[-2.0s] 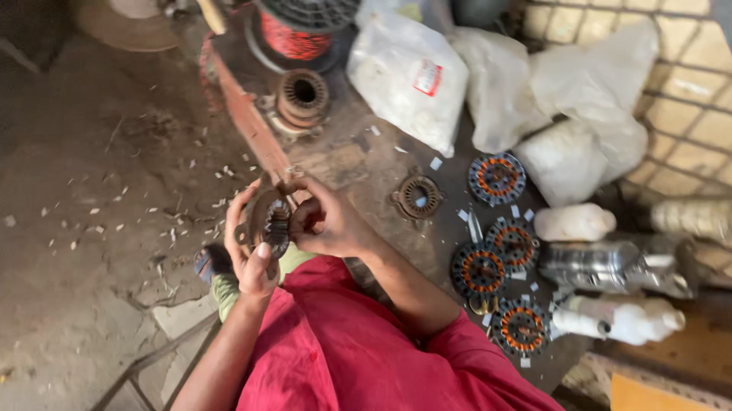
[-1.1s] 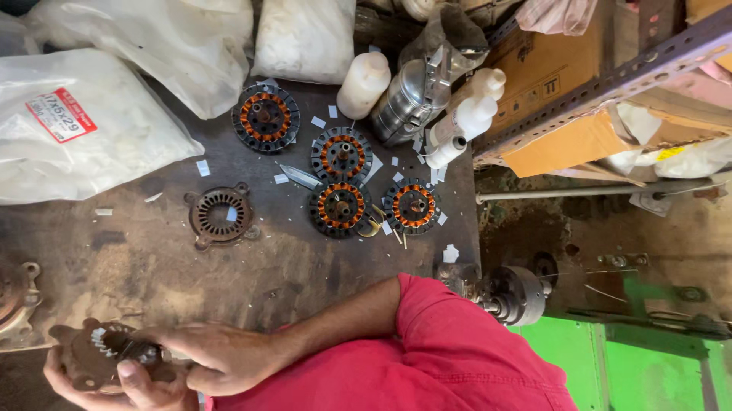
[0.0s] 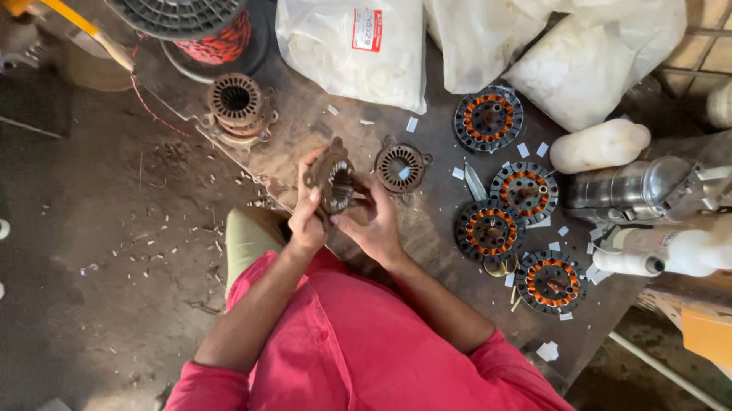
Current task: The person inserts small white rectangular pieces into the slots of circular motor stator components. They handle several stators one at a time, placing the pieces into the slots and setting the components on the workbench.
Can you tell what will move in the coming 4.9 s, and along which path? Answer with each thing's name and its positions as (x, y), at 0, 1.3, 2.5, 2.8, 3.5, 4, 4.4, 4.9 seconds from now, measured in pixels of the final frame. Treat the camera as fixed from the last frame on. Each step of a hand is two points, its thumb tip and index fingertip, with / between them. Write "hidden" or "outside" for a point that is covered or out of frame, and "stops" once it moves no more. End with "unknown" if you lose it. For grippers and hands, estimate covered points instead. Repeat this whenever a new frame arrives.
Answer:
rusty stator core with white slot liners: (334, 180) (337, 197) stops
left hand: (310, 190)/(321, 145) (315, 201)/(334, 161) (314, 206)/(330, 163) (313, 209)/(329, 164) (308, 211)/(327, 167) (305, 211)/(323, 167) (315, 213)/(325, 168) (316, 210)/(323, 166)
right hand: (332, 218)/(350, 175) (351, 207)/(362, 187) (348, 211)/(354, 189) (347, 217)/(354, 196) (345, 217)/(352, 204) (345, 220)/(350, 209) (344, 226)/(348, 214) (340, 244)/(335, 215)

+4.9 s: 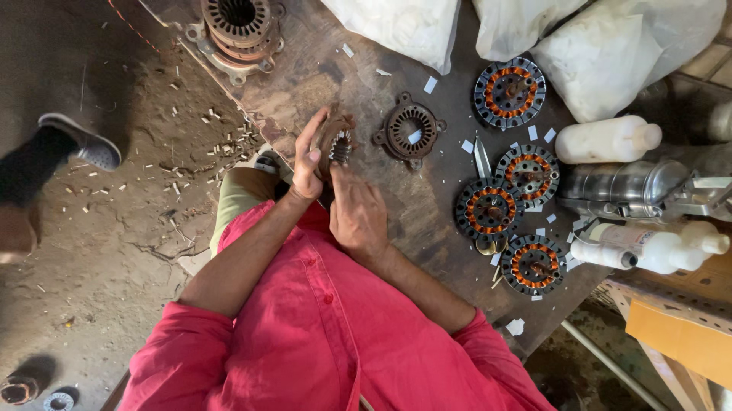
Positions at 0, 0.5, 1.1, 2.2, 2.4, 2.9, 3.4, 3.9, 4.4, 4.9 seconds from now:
rusty stator core with white slot liners: (336, 146) (340, 146) (357, 160) (322, 179) (321, 180) (312, 176) (309, 172) (304, 171) (307, 175) (313, 173)
small white insulation piece: hidden hidden hidden hidden hidden hidden (349, 172) (371, 236) stops
left hand: (315, 154)/(328, 106) (328, 153)/(336, 106) (352, 202)/(358, 108) (320, 168)/(327, 180) (315, 168)/(333, 172) (305, 154)/(325, 155) (301, 155)/(325, 158) (298, 148)/(320, 150) (304, 151)/(323, 162) (303, 155)/(328, 157)
right hand: (337, 195)/(337, 163) (341, 206)/(347, 170) (385, 168)/(375, 161) (340, 173)/(348, 157) (339, 175)/(349, 165) (330, 162)/(335, 144) (352, 172)/(360, 156) (322, 170)/(328, 163) (325, 160)/(324, 149) (334, 162)/(341, 152)

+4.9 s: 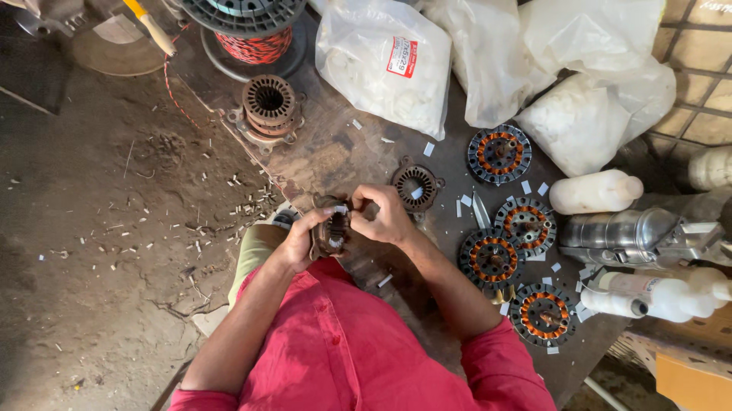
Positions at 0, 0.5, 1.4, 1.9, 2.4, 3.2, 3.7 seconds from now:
rusty stator core with white slot liners: (332, 226) (328, 224) (334, 227) (305, 220) (328, 233) (334, 240) (333, 229)
small white insulation piece: (341, 209) (428, 250) stops
small white insulation piece: hidden (348, 205) (428, 243) stops
left hand: (323, 211)/(344, 212) (320, 207)/(337, 202) (329, 214)/(342, 192) (294, 205)/(318, 191) (321, 205)/(347, 214) (327, 211)/(346, 223) (322, 212)/(345, 197)
right hand: (351, 216)/(356, 207) (352, 209)/(354, 205) (349, 217)/(349, 209) (382, 208)/(382, 196) (341, 221)/(339, 210) (345, 230)/(340, 224) (361, 229)/(365, 213)

